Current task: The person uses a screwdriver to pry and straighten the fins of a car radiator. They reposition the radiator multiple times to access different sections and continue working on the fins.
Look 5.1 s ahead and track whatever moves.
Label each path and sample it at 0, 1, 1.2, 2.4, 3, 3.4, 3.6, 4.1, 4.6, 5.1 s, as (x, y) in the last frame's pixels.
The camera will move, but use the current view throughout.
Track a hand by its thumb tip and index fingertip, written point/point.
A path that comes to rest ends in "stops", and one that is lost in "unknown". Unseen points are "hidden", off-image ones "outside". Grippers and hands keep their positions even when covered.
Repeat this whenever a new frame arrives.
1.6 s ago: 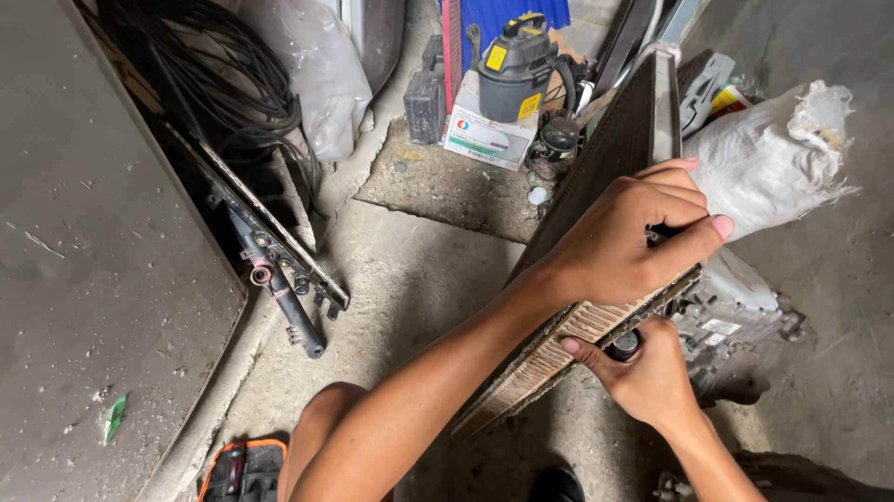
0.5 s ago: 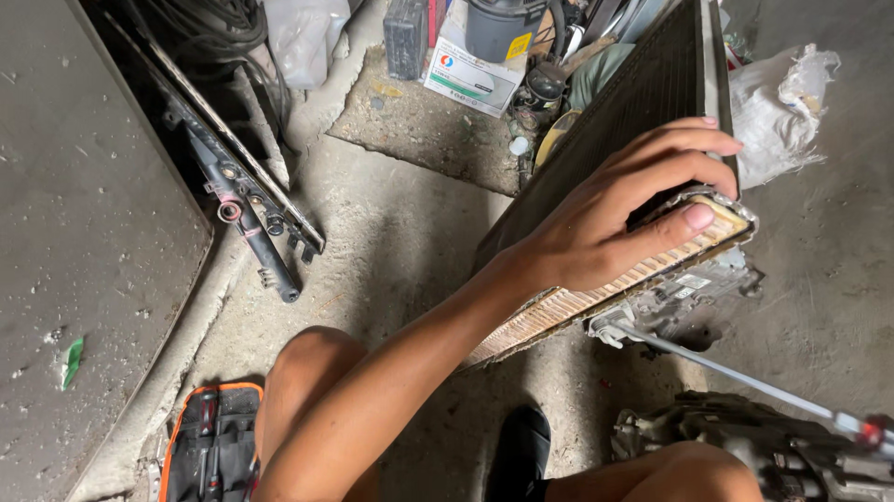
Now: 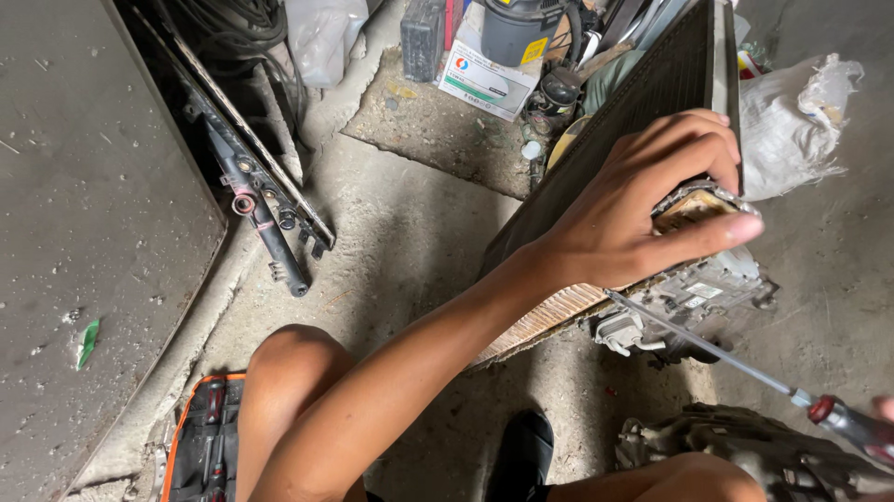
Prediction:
long flathead screwdriver: (782, 389) (785, 422) (786, 418) (756, 386) (741, 395) (733, 400) (769, 415) (752, 398) (720, 374) (764, 412)
left hand: (749, 237)/(721, 204) (786, 243)/(765, 227) (785, 247)/(766, 227) (754, 212)/(730, 202) (775, 237)/(754, 226) (775, 234)/(751, 221) (773, 236)/(753, 222) (765, 223)/(732, 213) (770, 220)/(746, 210) (780, 238)/(756, 226)
right hand: (812, 427)/(844, 389) (818, 464)/(829, 428) (828, 453)/(837, 423) (785, 416)/(779, 375) (778, 429)/(784, 398) (766, 424)/(773, 395) (772, 433)/(774, 404) (781, 435)/(787, 399) (758, 433)/(765, 383) (793, 464)/(786, 423)

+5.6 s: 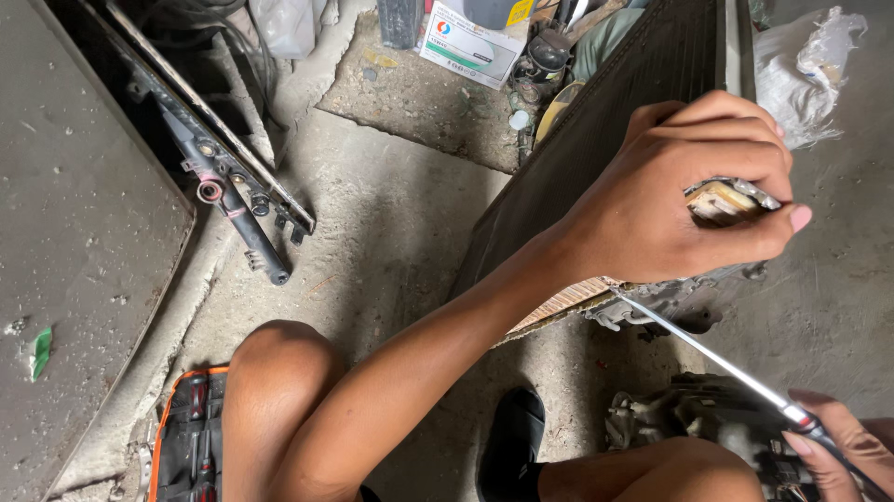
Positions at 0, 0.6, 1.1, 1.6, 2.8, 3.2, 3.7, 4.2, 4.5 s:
long flathead screwdriver: (771, 396) (740, 385) (772, 404) (752, 402) (720, 408) (723, 412) (711, 406) (725, 399) (742, 404)
left hand: (796, 227)/(771, 213) (796, 226)/(768, 211) (796, 232)/(769, 217) (794, 230)/(763, 214) (795, 239)/(772, 222) (797, 236)/(769, 218) (786, 217)/(754, 207) (805, 222)/(770, 208) (789, 229)/(759, 214)
right hand: (793, 430)/(791, 402) (775, 426)/(791, 384) (765, 432)/(775, 392) (777, 436)/(781, 402) (749, 465)/(752, 427) (748, 454)/(755, 423) (743, 458)/(740, 414) (762, 447)/(755, 406) (758, 440)/(749, 401)

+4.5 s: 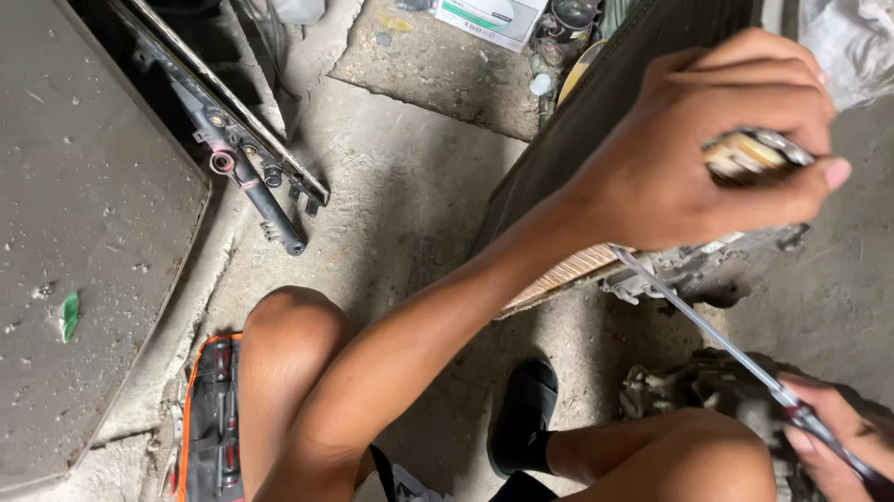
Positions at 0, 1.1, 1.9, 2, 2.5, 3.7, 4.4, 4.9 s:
car radiator core: (629, 114) (639, 123) (638, 118) (639, 122) (638, 128) (634, 138) (638, 146) (644, 143)
long flathead screwdriver: (765, 379) (740, 381) (712, 407) (683, 420) (600, 381) (598, 367) (518, 362) (434, 415)
left hand: (830, 188)/(795, 172) (830, 185)/(793, 174) (835, 182)/(801, 170) (838, 180)/(802, 169) (852, 188)/(798, 180) (839, 193)/(795, 186) (818, 176)/(784, 163) (817, 178)/(781, 173)
right hand: (780, 416)/(773, 377) (764, 424)/(768, 384) (725, 466)/(723, 428) (679, 479)/(662, 440) (586, 435)/(606, 398) (575, 412)/(605, 378) (493, 411)/(521, 376) (438, 435)/(451, 418)

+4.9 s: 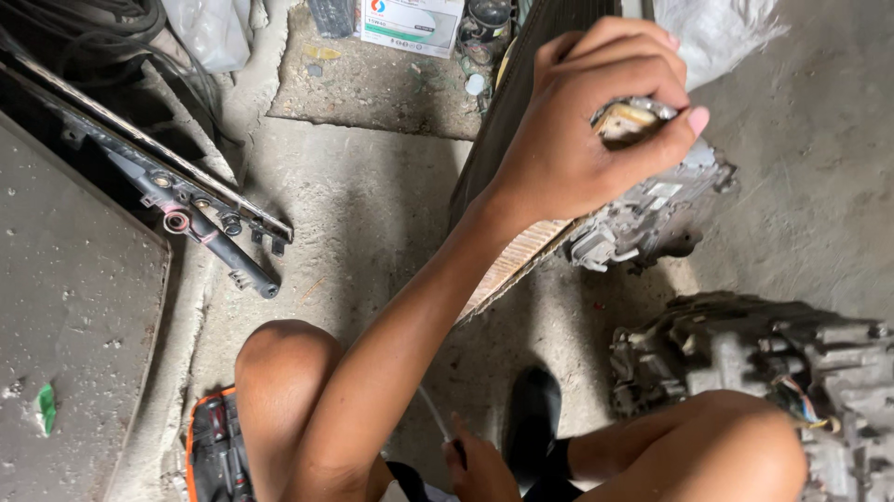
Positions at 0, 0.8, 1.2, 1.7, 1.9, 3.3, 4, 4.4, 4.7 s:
car radiator core: (556, 125) (584, 108) (571, 107) (573, 108) (573, 111) (565, 108) (562, 104) (569, 105) (582, 100)
long flathead screwdriver: (439, 421) (513, 386) (592, 334) (609, 316) (609, 313) (758, 252) (724, 243) (703, 249) (749, 253)
left hand: (697, 127)/(670, 129) (687, 135)/(678, 154) (666, 127)/(668, 142) (667, 139)/(674, 133) (662, 166)/(682, 134) (687, 211)/(687, 126) (687, 210)/(683, 127) (693, 206)/(679, 136) (637, 138)/(677, 127)
right hand: (447, 439)/(456, 421) (510, 403)/(508, 392) (570, 366)/(585, 330) (584, 348)/(611, 311) (596, 346)/(624, 309) (793, 275)/(788, 245) (773, 269)/(766, 243) (738, 281)/(738, 257) (749, 265)/(735, 256)

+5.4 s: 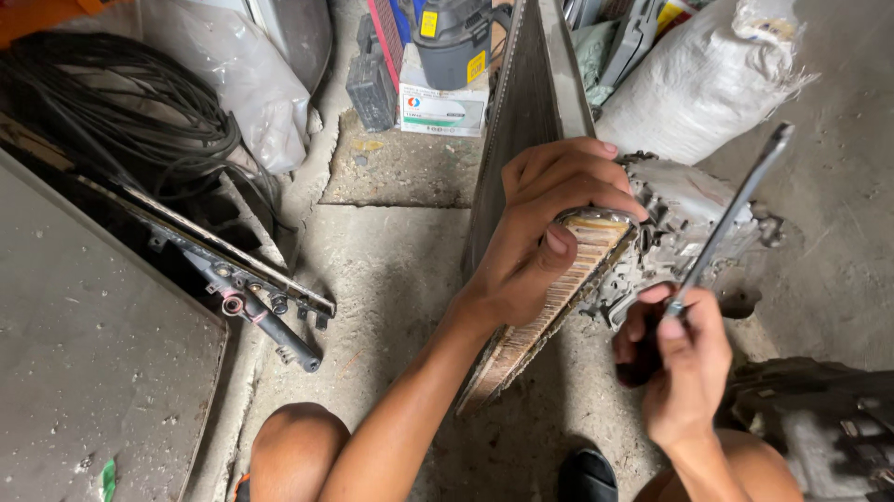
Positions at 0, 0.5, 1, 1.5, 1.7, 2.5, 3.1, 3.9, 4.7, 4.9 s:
car radiator core: (538, 198) (537, 200) (546, 201) (539, 202) (536, 201) (527, 196) (549, 197) (565, 203) (550, 199) (550, 197)
long flathead screwdriver: (698, 268) (655, 412) (569, 386) (567, 372) (568, 358) (573, 349) (585, 353) (590, 332) (687, 161) (669, 159)
left hand: (567, 242)/(628, 217) (598, 240)/(638, 223) (602, 225)/(633, 222) (578, 211)/(610, 218) (570, 211)/(602, 220) (564, 208)/(609, 211) (601, 255)/(599, 200) (563, 230)/(599, 217) (590, 218)/(576, 212) (579, 219)/(563, 210)
right hand: (659, 316)/(647, 297) (617, 458)/(638, 402) (550, 423)/(576, 384) (551, 405)/(571, 365) (552, 407)/(574, 367) (553, 388)/(578, 349) (562, 382)/(592, 344) (569, 375)/(597, 336) (624, 213)/(617, 208) (608, 214)/(596, 211)

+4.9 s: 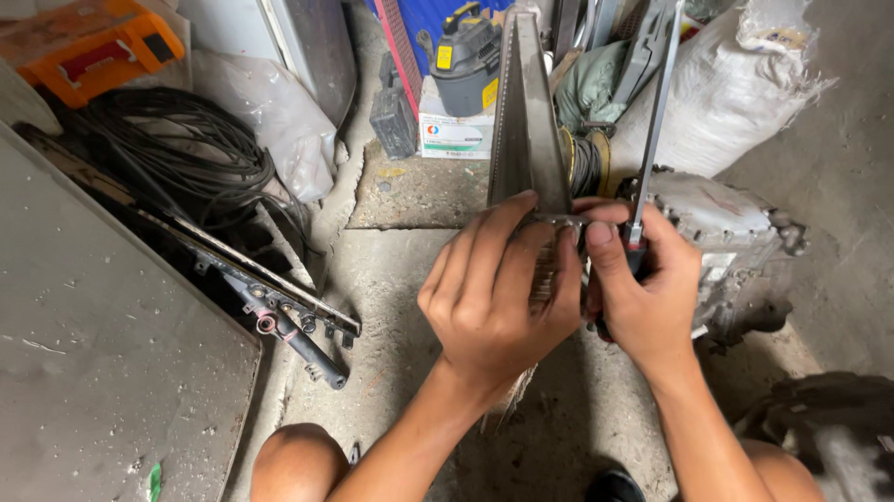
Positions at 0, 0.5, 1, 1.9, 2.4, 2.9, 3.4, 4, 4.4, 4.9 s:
car radiator core: (536, 213) (534, 218) (536, 222) (533, 220) (536, 226) (537, 227) (543, 227) (545, 231) stops
long flathead screwdriver: (647, 174) (632, 180) (624, 181) (619, 177) (617, 181) (613, 185) (612, 183) (615, 192) stops
thin metal strip: hidden hidden hidden hidden (477, 429) (477, 429) (487, 427) (498, 425) (504, 424) (496, 418)
left hand: (558, 231)/(541, 224) (554, 235)/(540, 230) (524, 254)/(515, 234) (476, 420)/(460, 390) outside/(441, 478) outside (491, 410)/(464, 387) (487, 365)/(483, 362) (483, 395)/(480, 387) (497, 392)/(487, 390)
right hand: (593, 227)/(585, 224) (586, 226)/(578, 221) (586, 221)/(580, 217) (587, 214)/(587, 218) (585, 216)/(587, 232) (584, 215)/(583, 239) (582, 214)/(589, 254) (584, 216)/(586, 252) (587, 216)/(588, 252) (587, 217)/(583, 246)

